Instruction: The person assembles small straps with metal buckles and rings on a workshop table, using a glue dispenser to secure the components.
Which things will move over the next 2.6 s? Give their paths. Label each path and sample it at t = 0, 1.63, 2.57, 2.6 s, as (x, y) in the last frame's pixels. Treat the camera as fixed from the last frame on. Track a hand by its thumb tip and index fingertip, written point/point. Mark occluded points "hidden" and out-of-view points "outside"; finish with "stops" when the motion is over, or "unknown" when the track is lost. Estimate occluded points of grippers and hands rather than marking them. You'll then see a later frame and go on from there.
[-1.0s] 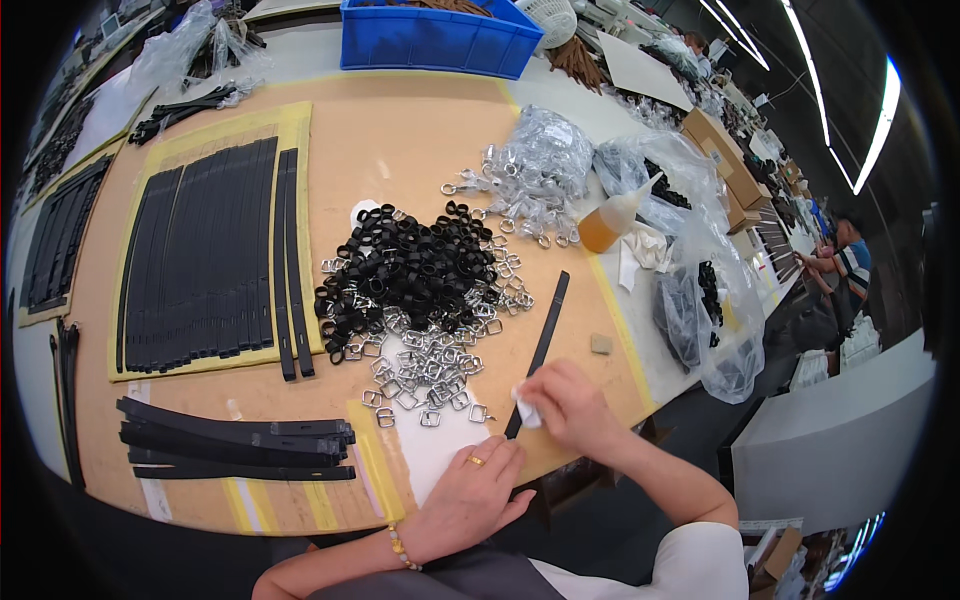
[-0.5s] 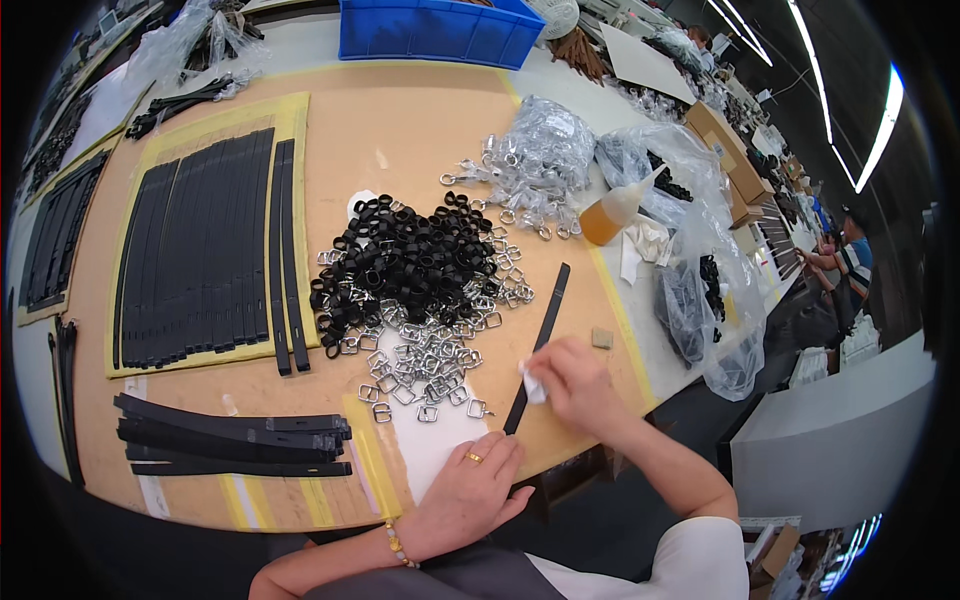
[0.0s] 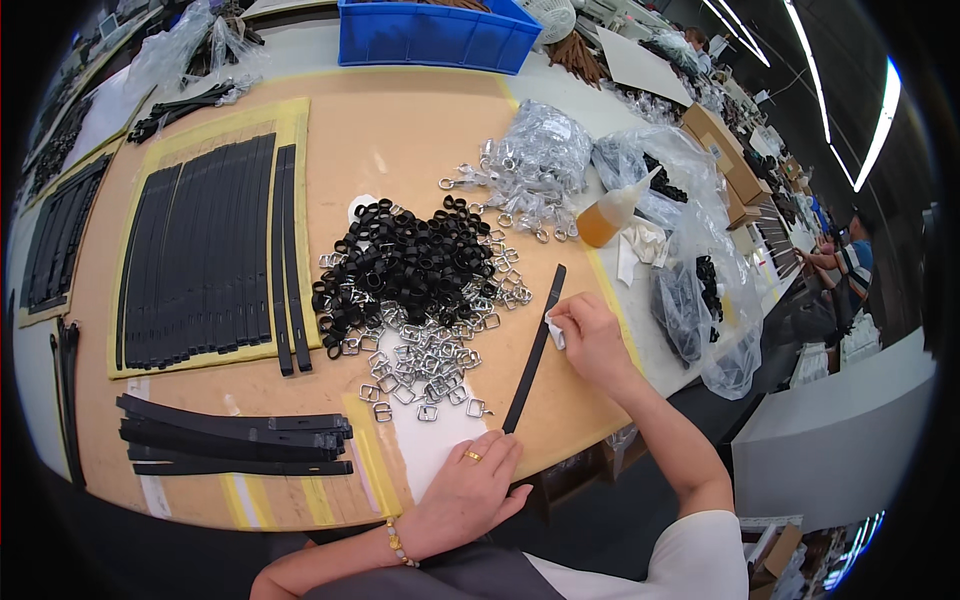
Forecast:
small white wiping cloth: (555, 331) (527, 326) (525, 379) (512, 402)
black leather strap: (537, 348) (517, 344) (510, 341) (508, 341)
right hand: (557, 331)/(557, 328) (531, 320)/(529, 315) (543, 342)/(542, 337) (529, 370)/(527, 364)

